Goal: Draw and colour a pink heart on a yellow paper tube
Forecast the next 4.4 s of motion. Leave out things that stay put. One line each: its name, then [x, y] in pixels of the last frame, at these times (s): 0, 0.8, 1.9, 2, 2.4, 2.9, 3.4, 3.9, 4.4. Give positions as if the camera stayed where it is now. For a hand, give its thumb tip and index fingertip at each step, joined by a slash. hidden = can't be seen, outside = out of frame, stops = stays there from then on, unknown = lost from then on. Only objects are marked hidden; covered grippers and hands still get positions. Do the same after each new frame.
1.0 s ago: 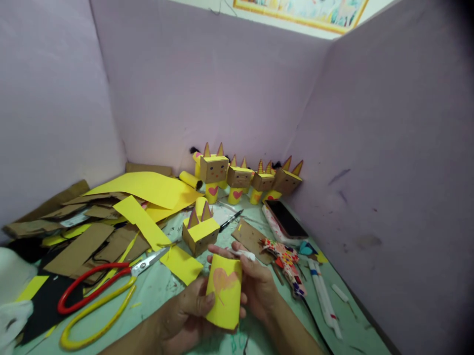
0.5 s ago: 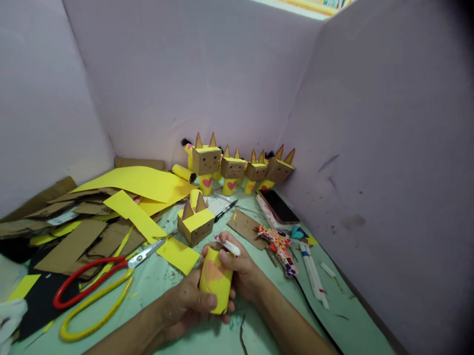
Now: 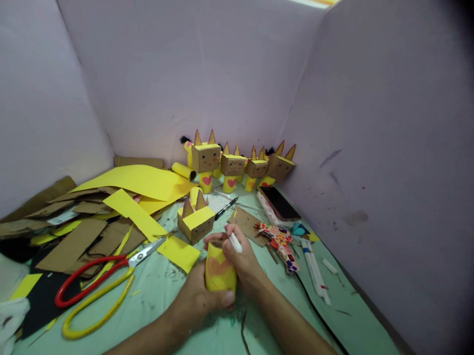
yellow paper tube with pink heart: [220, 269] [214, 255] stops
white marker with pink tip: [234, 241] [273, 268] [258, 263] [259, 262] [260, 260] stops
left hand: [237, 295]/[237, 263] [227, 271]/[225, 258] stops
right hand: [226, 240]/[232, 238] [251, 253]/[247, 261] [240, 250]/[234, 258] [241, 249]/[235, 257] [242, 248]/[236, 254] [242, 247]/[235, 252] [243, 247]/[237, 255] stops

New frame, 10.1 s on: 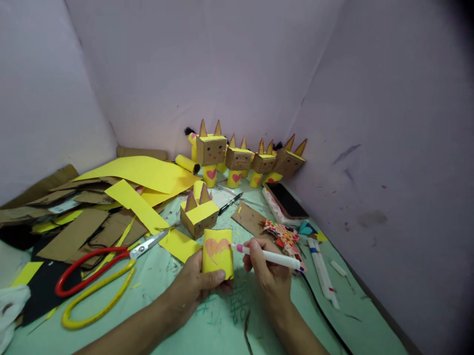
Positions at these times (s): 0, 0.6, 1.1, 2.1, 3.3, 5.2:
white marker with pink tip: [268, 256] [267, 257] [265, 260] [281, 254] [271, 256] hidden
left hand: [230, 273]/[231, 251] [229, 272]/[229, 250] [231, 273]/[229, 254] [231, 277]/[229, 258] [228, 280]/[228, 253] [227, 282]/[227, 255]
right hand: [252, 241]/[244, 253] [249, 244]/[242, 258] [247, 246]/[241, 257] [264, 238]/[253, 240] [254, 240]/[248, 234] unknown

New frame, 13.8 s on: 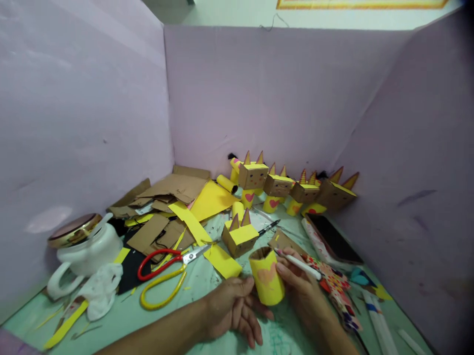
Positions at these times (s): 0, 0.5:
white marker with pink tip: [300, 264] [320, 267]
left hand: [254, 275]/[270, 299] [246, 267]/[241, 257]
right hand: [277, 264]/[282, 255] [296, 257]/[305, 255]

